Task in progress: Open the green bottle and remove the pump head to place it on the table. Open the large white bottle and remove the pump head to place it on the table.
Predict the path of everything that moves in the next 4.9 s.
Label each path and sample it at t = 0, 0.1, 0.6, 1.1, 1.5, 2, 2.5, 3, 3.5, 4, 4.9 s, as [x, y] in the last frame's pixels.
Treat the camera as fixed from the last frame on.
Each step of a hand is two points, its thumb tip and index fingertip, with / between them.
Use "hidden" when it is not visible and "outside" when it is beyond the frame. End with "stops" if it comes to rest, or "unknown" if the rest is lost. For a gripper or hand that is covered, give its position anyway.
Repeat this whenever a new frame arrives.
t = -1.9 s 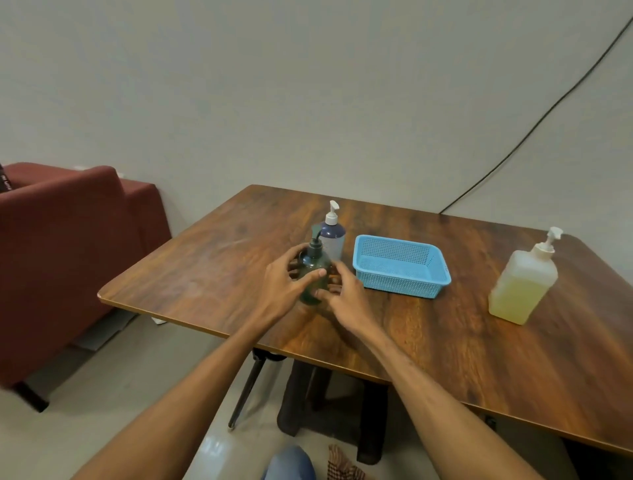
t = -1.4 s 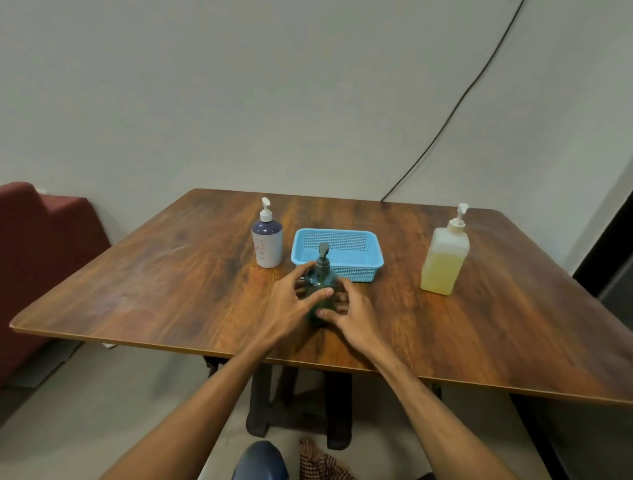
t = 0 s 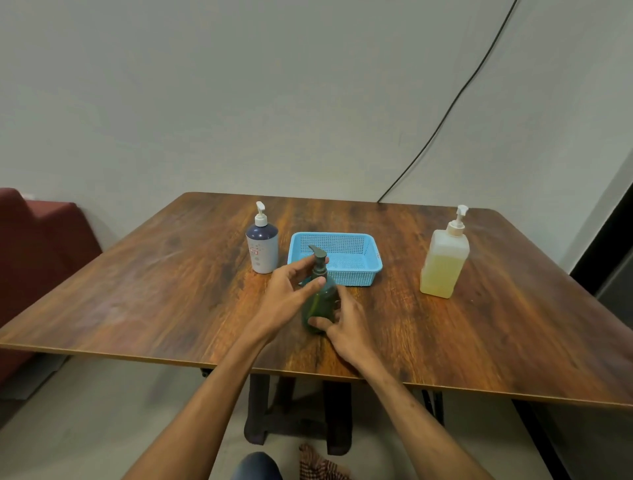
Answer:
green pump head with yellow tube: [319, 267] [321, 268] [323, 268] [322, 269] [323, 267] [322, 267] [312, 241] [259, 232] [241, 311] [247, 313] [249, 315]
left hand: [323, 280]/[322, 255] [317, 281]/[318, 260] [327, 278]/[323, 260] [328, 279]/[322, 261] [322, 279]/[326, 259] [323, 279]/[324, 259] [326, 249]/[308, 236] [268, 233]/[251, 218] [251, 314]/[242, 308] [256, 319]/[248, 308] [341, 282]/[323, 251]
right hand: [309, 318]/[323, 281] [307, 319]/[322, 282] [308, 318]/[325, 280] [309, 319]/[326, 280] [309, 319]/[325, 282] [309, 320]/[325, 281] [306, 319]/[325, 282] [309, 319]/[327, 283] [307, 322]/[327, 284] [306, 321]/[329, 284] [376, 282]/[393, 257]

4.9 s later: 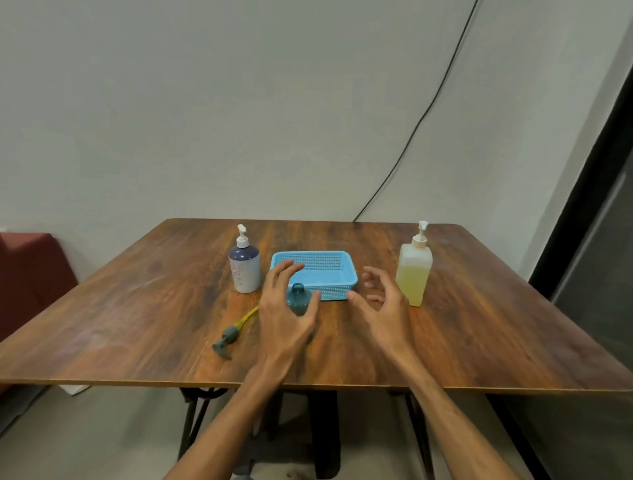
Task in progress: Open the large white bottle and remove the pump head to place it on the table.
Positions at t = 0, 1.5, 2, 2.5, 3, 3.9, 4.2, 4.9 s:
large white bottle of yellow liquid: [413, 274] [393, 303] stops
white pump head with tube: [420, 238] [399, 264] stops
left hand: [317, 292]/[300, 265] [397, 297]/[383, 268] [395, 302]/[378, 270] [396, 308]/[376, 271] stops
right hand: [349, 292]/[364, 268] [389, 310]/[401, 274] [397, 276]/[408, 253] [390, 269]/[393, 260] [388, 275]/[395, 260] [386, 271]/[393, 261] [382, 268]/[399, 257] [384, 268]/[396, 263]

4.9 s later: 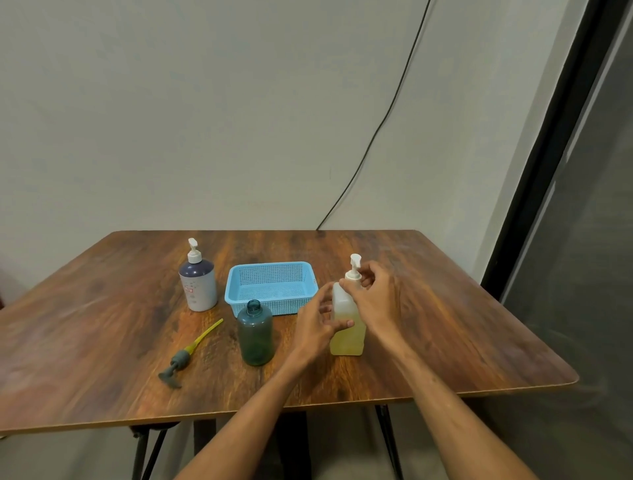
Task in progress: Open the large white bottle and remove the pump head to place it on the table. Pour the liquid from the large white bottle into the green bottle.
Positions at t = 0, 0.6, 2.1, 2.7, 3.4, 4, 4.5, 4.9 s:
large white bottle of yellow liquid: [349, 320] [349, 320] [349, 318] [348, 317] [350, 318] [349, 317] [341, 323] [319, 326]
white pump head with tube: [354, 273] [354, 273] [375, 237] [412, 268] [388, 342] [371, 361] stops
left hand: [355, 321]/[338, 283] [356, 321]/[336, 284] [353, 319]/[334, 283] [352, 321]/[335, 285] [353, 321]/[334, 286] [351, 321]/[328, 282] [315, 333]/[299, 304] [268, 333]/[231, 305]
right hand: [341, 280]/[352, 275] [343, 282]/[351, 271] [365, 238]/[372, 229] [400, 261]/[418, 259] [379, 343]/[394, 327] [343, 327]/[367, 283] [329, 337]/[351, 298] [306, 340]/[331, 299]

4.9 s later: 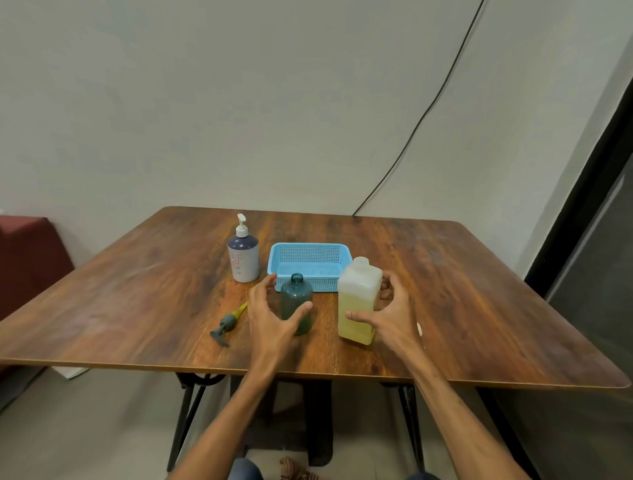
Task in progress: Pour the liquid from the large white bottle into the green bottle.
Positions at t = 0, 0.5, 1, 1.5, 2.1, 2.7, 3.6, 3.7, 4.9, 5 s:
green translucent bottle: [297, 305] [301, 301] [308, 295] stops
large white bottle of yellow liquid: [358, 303] [354, 298] [358, 280] [363, 274] stops
left hand: [310, 304]/[277, 275] [317, 312]/[295, 276] [322, 308]/[307, 267] stops
right hand: [345, 315]/[371, 278] [341, 312]/[362, 269] [359, 303]/[362, 254] [372, 296]/[366, 248] [380, 289]/[366, 242] [373, 286]/[362, 240] stops

